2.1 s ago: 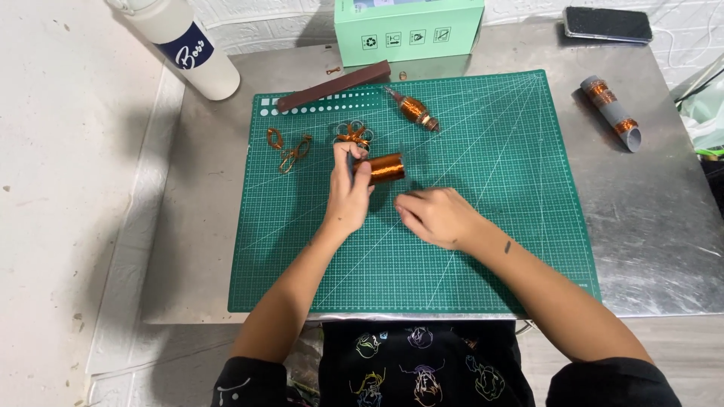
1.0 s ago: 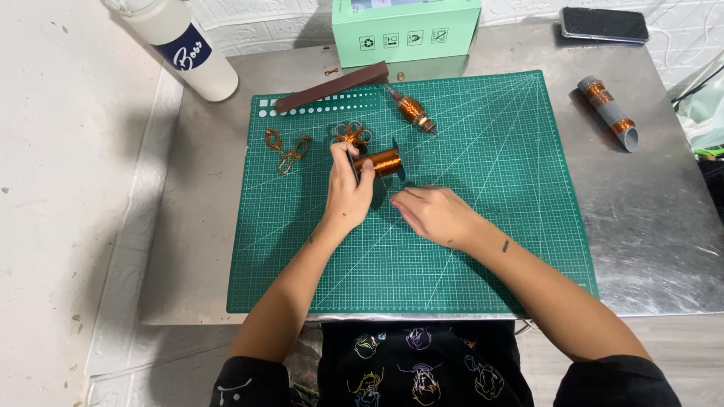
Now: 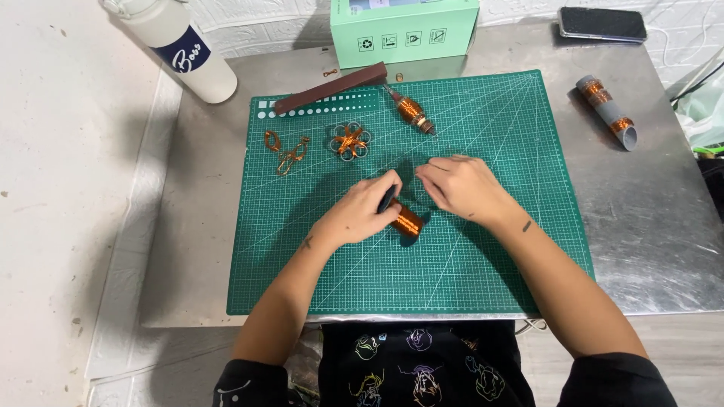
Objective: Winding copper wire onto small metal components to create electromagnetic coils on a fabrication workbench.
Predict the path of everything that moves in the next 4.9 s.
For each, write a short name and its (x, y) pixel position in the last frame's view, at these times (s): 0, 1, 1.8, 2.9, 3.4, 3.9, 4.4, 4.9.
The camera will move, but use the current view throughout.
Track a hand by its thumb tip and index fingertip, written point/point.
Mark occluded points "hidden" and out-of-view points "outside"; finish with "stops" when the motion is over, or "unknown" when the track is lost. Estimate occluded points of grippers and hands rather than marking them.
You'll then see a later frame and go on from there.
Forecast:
blue spool of copper wire: (405, 219) (381, 195) (383, 170) (391, 195) (381, 162) (376, 164) (366, 162) (355, 154)
left hand: (395, 207)/(395, 198) (374, 176)/(382, 177) (368, 167)/(358, 161) (387, 194)/(382, 173) (376, 173)/(363, 159) (392, 169)/(354, 158) (383, 171)/(342, 161) (369, 162)/(332, 155)
right hand: (422, 175)/(423, 182) (408, 190)/(415, 205) (400, 211)/(404, 223) (403, 192)/(414, 197) (400, 186)/(395, 186) (393, 185)/(384, 179) (411, 183)/(399, 172) (437, 128)/(410, 113)

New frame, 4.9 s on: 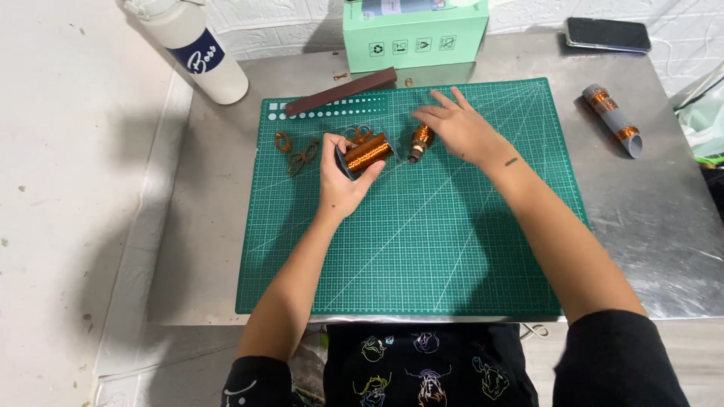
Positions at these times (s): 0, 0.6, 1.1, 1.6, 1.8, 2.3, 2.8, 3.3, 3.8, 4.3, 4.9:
blue spool of copper wire: (366, 154) (342, 138) (338, 139) (327, 137) (306, 132) (291, 130) (235, 123) (178, 137) (249, 132) (329, 151) (387, 181)
copper-wound spark plug: (423, 138) (468, 127) (461, 133) (452, 156) (467, 141) (491, 123) (520, 118) (564, 116) stops
left hand: (380, 162)/(343, 154) (358, 144)/(325, 144) (352, 144)/(319, 144) (342, 138)/(309, 143) (320, 130)/(293, 139) (303, 128)/(277, 136) (240, 119)/(224, 135) (182, 134)/(179, 155) (256, 142)/(244, 130) (344, 161)/(312, 145) (400, 199)/(372, 171)
right hand: (445, 131)/(419, 115) (492, 129)/(481, 124) (472, 154)/(470, 147) (481, 151)/(470, 144) (480, 143)/(472, 135) (518, 128)/(513, 117) (551, 119)/(542, 114) (597, 128)/(589, 125) (584, 130)/(577, 117) (522, 120)/(522, 95) (414, 205)/(402, 212)

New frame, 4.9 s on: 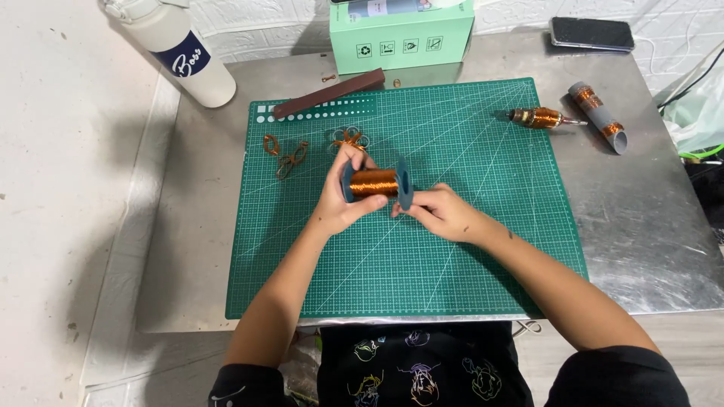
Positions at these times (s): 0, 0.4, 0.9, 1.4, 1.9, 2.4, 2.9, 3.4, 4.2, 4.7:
blue spool of copper wire: (376, 183) (395, 208) (395, 188) (365, 165) (404, 212) (373, 163) (397, 209) (373, 159) (393, 181) (384, 190)
left hand: (389, 200)/(361, 173) (400, 220)/(385, 196) (395, 203)/(380, 178) (373, 171)/(348, 159) (401, 224)/(392, 196) (380, 176)/(355, 159) (395, 208)/(388, 191) (372, 168)/(352, 156) (383, 180)/(373, 171) (374, 181)/(372, 171)
right hand: (403, 207)/(391, 214) (424, 189)/(417, 198) (432, 186)/(429, 193) (406, 212)/(398, 218) (436, 179)/(445, 188) (405, 211)/(400, 215) (429, 180)/(428, 185) (409, 205)/(404, 210) (415, 196)/(423, 213) (408, 205)/(418, 219)

